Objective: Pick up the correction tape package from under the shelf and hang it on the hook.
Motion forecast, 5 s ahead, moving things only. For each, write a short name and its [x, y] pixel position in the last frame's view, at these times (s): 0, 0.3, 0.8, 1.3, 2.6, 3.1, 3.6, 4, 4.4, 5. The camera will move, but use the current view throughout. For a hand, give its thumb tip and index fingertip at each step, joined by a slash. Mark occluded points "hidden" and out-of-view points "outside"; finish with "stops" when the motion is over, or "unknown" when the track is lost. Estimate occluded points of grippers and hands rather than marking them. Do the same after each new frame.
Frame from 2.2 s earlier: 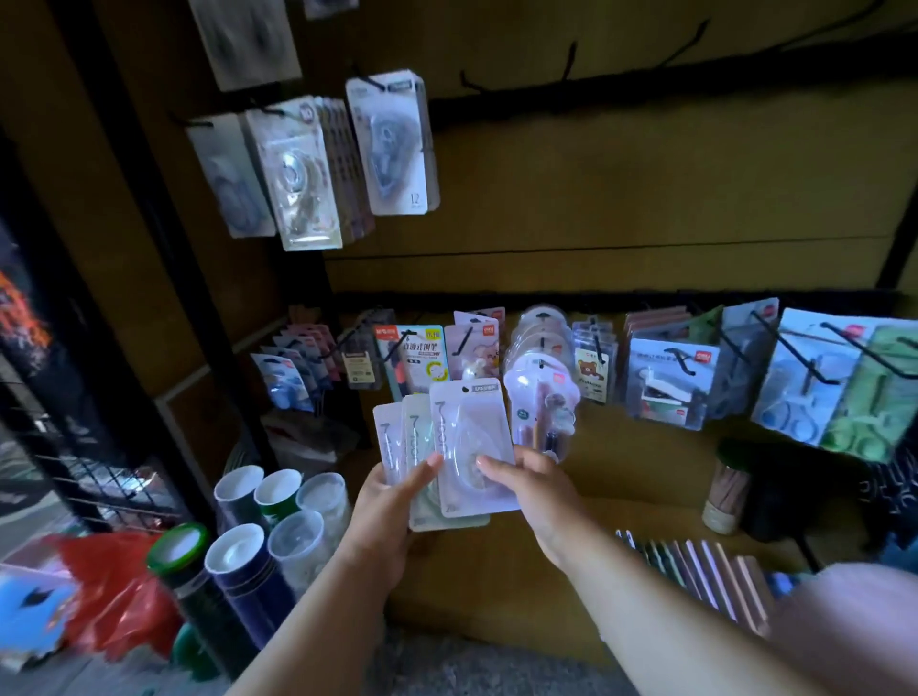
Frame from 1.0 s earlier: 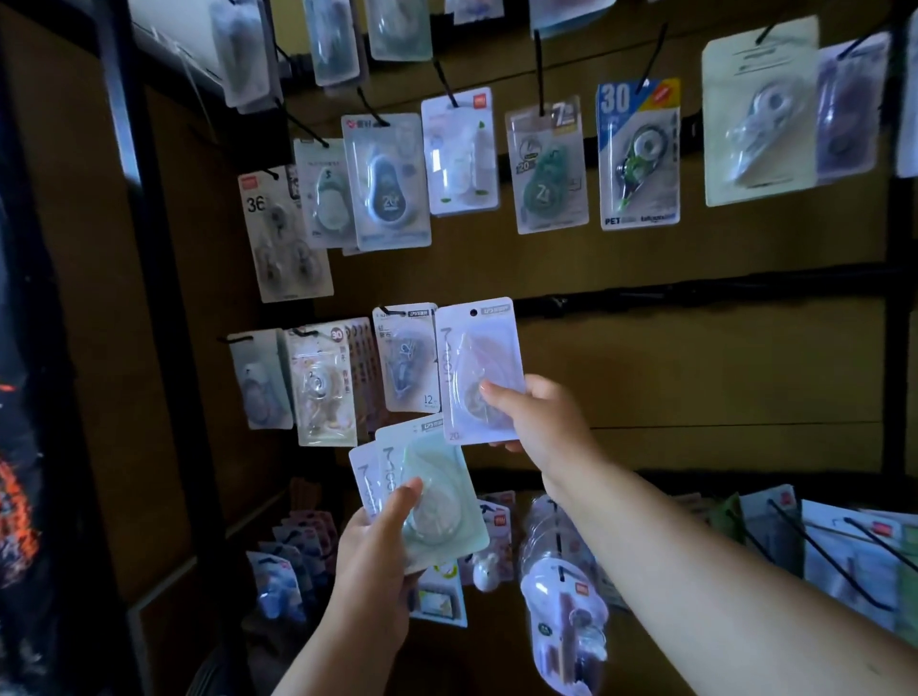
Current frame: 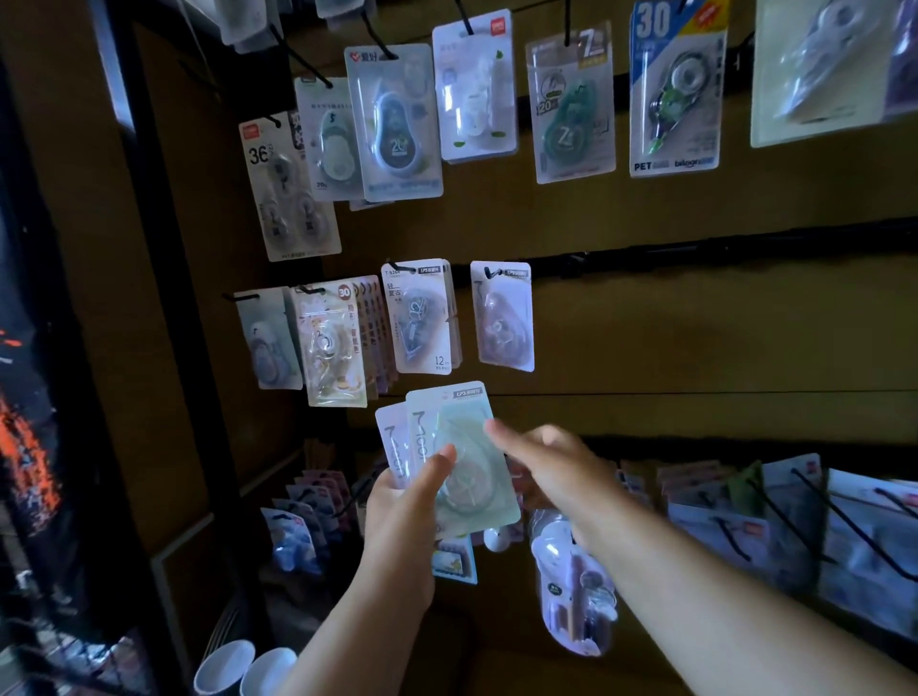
mint green correction tape package: [462, 459] [476, 448] [509, 412] [496, 330] [504, 318] [504, 318] hidden hidden hidden hidden
pink correction tape package: hidden [417, 448] [450, 460] [435, 448] [448, 462] [486, 465] [493, 337] [483, 341] [494, 330] [510, 323]
pale blue correction tape package: [393, 439] [396, 427] [393, 422] [375, 414] [393, 429] [416, 421] [436, 445] [434, 453] [436, 457] [454, 443]
left hand: [460, 446]/[452, 445] [481, 443]/[463, 436] [449, 436]/[459, 436] [427, 426]/[434, 430] [446, 436]/[446, 433] [429, 432]/[451, 438] [415, 430]/[433, 453] [413, 441]/[438, 457] [414, 443]/[437, 459] [432, 427]/[453, 457]
right hand: [475, 416]/[506, 466] [478, 458]/[504, 463] [518, 416]/[521, 430] [511, 326]/[513, 340] [478, 410]/[489, 451] [510, 422]/[507, 454] [516, 303]/[518, 337] [514, 307]/[505, 336] [520, 308]/[527, 332] [471, 406]/[478, 434]

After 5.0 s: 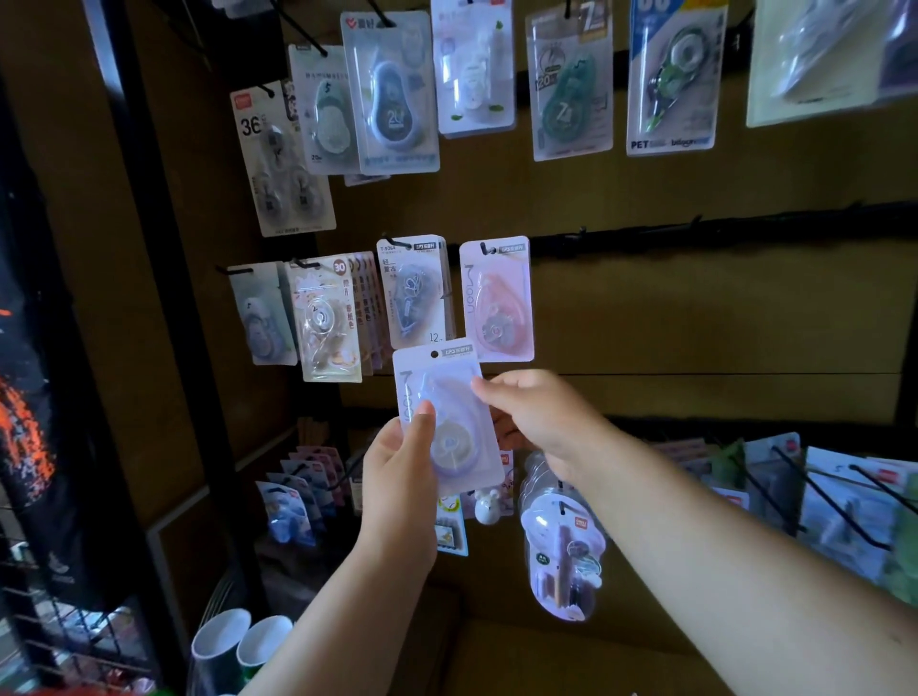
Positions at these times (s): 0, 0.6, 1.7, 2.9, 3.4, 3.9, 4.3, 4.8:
pale blue correction tape package: [448, 416] [477, 341] [481, 297] [496, 301] [493, 306] [493, 306] [493, 306] hidden
left hand: [427, 400]/[447, 429] [431, 395]/[451, 429] [427, 429]/[434, 443] [432, 432]/[438, 443] [463, 498]/[468, 501] [532, 636]/[528, 634] outside outside
right hand: [465, 380]/[472, 408] [499, 318]/[513, 354] [509, 275]/[506, 295] [516, 284]/[516, 307] [527, 378]/[529, 398] [576, 616]/[594, 654] outside outside

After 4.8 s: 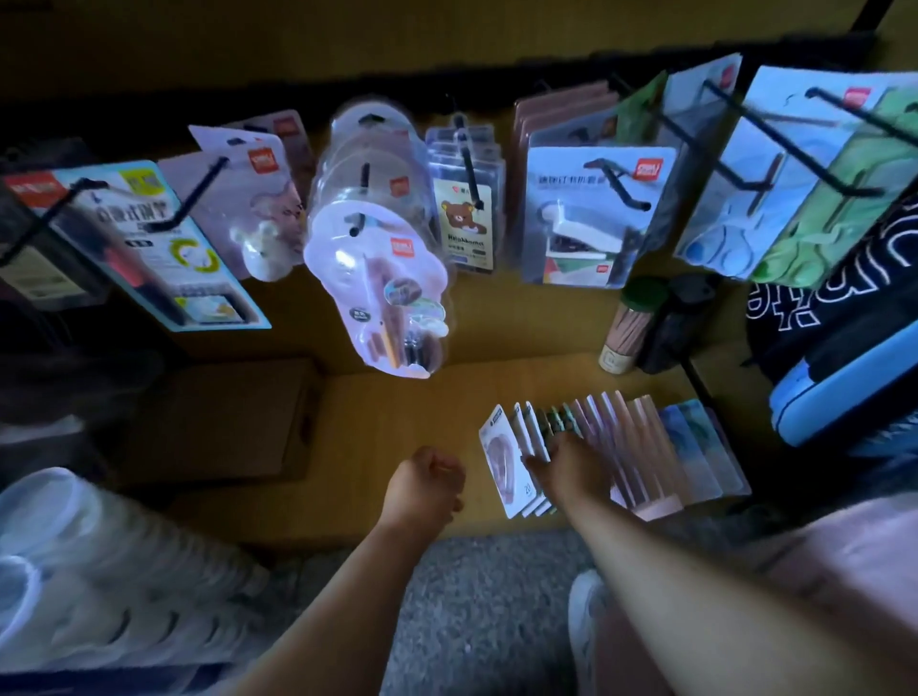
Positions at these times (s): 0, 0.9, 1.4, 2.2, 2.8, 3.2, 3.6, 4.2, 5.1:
white-carded pink correction tape package: [505, 461] [505, 461] [495, 461] [457, 463] [428, 477] [414, 475] [396, 445] [398, 459] [343, 488]
white-carded pink correction tape package: [526, 452] [526, 452] [526, 452] [514, 441] [505, 452] [493, 439] [453, 465] [454, 484] [385, 463]
white-carded yellow correction tape package: [535, 431] [535, 431] [535, 431] [535, 431] [535, 431] [535, 431] [535, 431] [531, 460] [445, 483]
left hand: [450, 474]/[460, 473] [448, 498]/[462, 493] [450, 498]/[459, 495] [450, 484]/[454, 475] [428, 489]/[432, 479] [419, 479]/[410, 474] [423, 455]/[433, 455] [434, 477]/[437, 472] [408, 502]/[408, 485]
right hand: [528, 452]/[540, 465] [521, 449]/[537, 449] [516, 463]/[525, 458] [497, 446]/[507, 463] [524, 445]/[531, 453] [513, 433]/[516, 449] [474, 453]/[486, 474] [545, 457]/[557, 464] [491, 454]/[505, 498]

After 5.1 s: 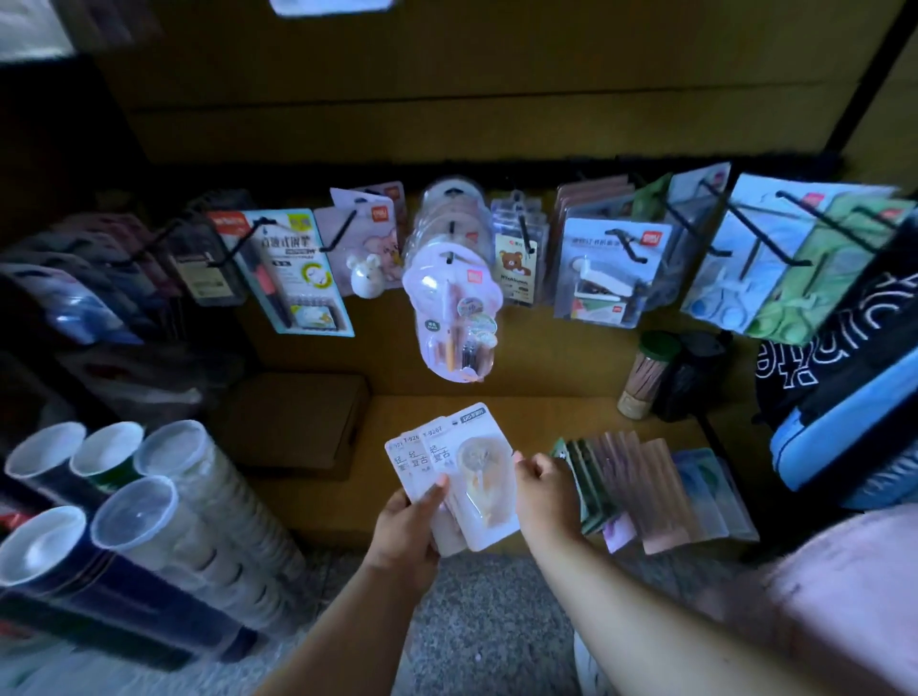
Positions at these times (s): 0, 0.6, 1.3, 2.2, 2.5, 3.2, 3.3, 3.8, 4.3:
white-carded pink correction tape package: [400, 462] [280, 439] [221, 186] outside [159, 5] [157, 18] [152, 20] outside [243, 11]
white-carded pink correction tape package: [423, 466] [312, 437] [349, 246] [326, 61] [327, 79] [318, 80] [317, 76] [323, 31] [428, 11]
white-carded yellow correction tape package: [478, 476] [380, 462] [488, 159] outside outside outside outside outside outside
left hand: [448, 484]/[448, 474] [363, 459]/[363, 427] [360, 244]/[374, 188] [323, 49]/[311, 37] [308, 77]/[311, 49] [306, 71]/[299, 60] [305, 68]/[299, 57] [324, 35]/[300, 25] [322, 23]/[346, 14]
right hand: [518, 455]/[528, 489] [382, 444]/[407, 447] [495, 166]/[515, 182] outside outside outside outside outside/[485, 5] outside/[476, 20]

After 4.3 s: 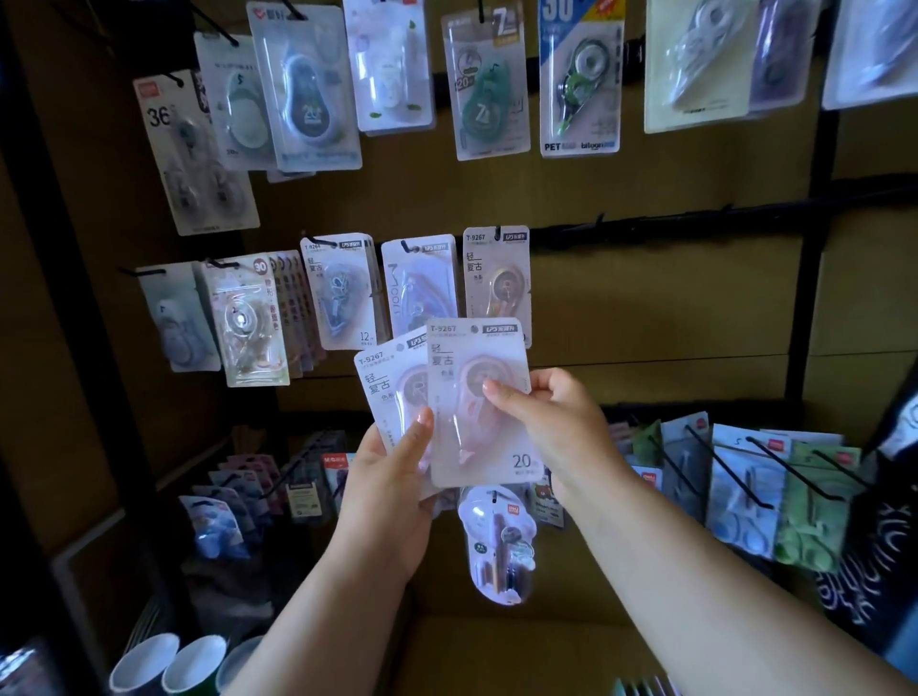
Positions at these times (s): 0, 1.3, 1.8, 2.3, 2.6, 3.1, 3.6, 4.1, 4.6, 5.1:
white-carded pink correction tape package: [399, 402] [427, 411] [446, 402] [492, 352] [505, 295] [506, 297] [504, 290] stops
white-carded pink correction tape package: [483, 402] [505, 291] [501, 290] [501, 290] hidden hidden hidden hidden hidden hidden
left hand: [435, 410]/[443, 392] [430, 413]/[430, 392] [455, 411]/[456, 388] [457, 403]/[470, 411] [447, 405]/[449, 429] [443, 415]/[447, 435] [440, 428]/[444, 444] [456, 454]/[456, 469] [528, 575]/[528, 594] [575, 679]/[575, 693]
right hand: [477, 384]/[506, 388] [506, 271]/[537, 280] [454, 380]/[469, 381] [497, 341]/[504, 342] [511, 282]/[516, 283] [513, 280]/[514, 287] [507, 283]/[524, 304] [526, 346]/[538, 368] [573, 496]/[591, 514] [622, 656]/[648, 684]

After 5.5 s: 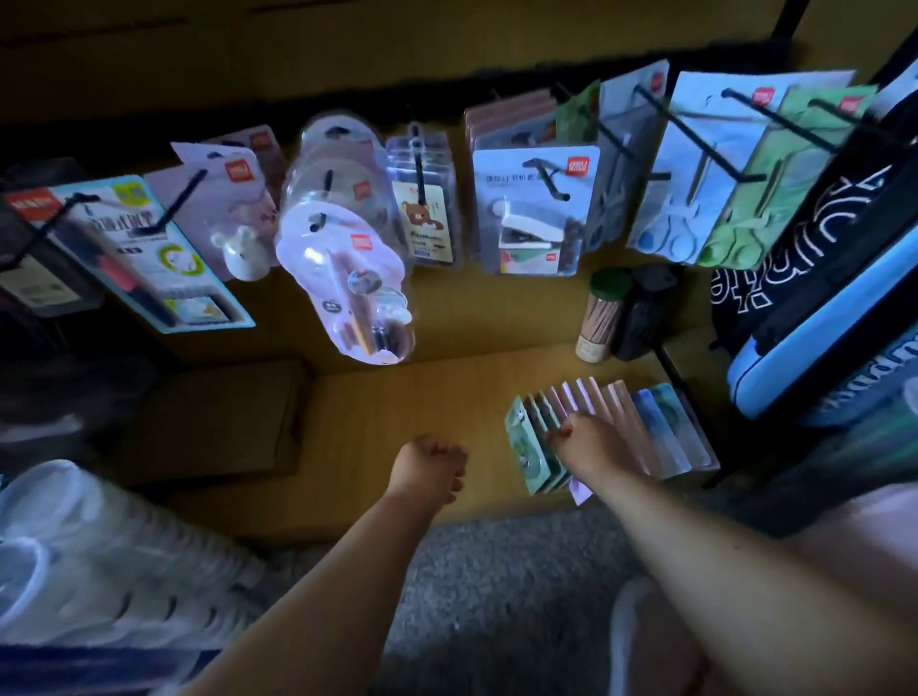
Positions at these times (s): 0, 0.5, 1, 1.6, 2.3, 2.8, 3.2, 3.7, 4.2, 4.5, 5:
green panda correction tape package: [525, 446] [522, 442] [500, 437] [449, 459] [428, 476] [415, 441] [411, 448] [407, 449] [398, 427] hidden hidden
green panda correction tape package: [542, 442] [542, 442] [542, 442] [535, 435] [482, 432] [460, 461] [455, 467] [451, 469] [436, 447] [432, 436] [421, 380]
green panda correction tape package: [549, 420] [549, 420] [549, 420] [549, 420] [549, 420] [549, 420] [554, 441] [527, 429] [480, 409] [484, 420] [495, 388]
left hand: [462, 451]/[461, 458] [467, 466]/[465, 474] [463, 464]/[457, 472] [458, 465]/[459, 465] [432, 471]/[430, 474] [436, 441]/[452, 447] [436, 459]/[446, 459] [434, 460]/[443, 462] [433, 436]/[436, 443] [453, 446]/[459, 444] [446, 411]/[497, 394]
right hand: [548, 433]/[566, 449] [530, 434]/[550, 441] [522, 434]/[525, 443] [532, 424]/[540, 425] [495, 419]/[501, 424] [474, 441]/[485, 442] [552, 424]/[563, 430] [535, 416]/[541, 427] [508, 390]/[509, 405] stops

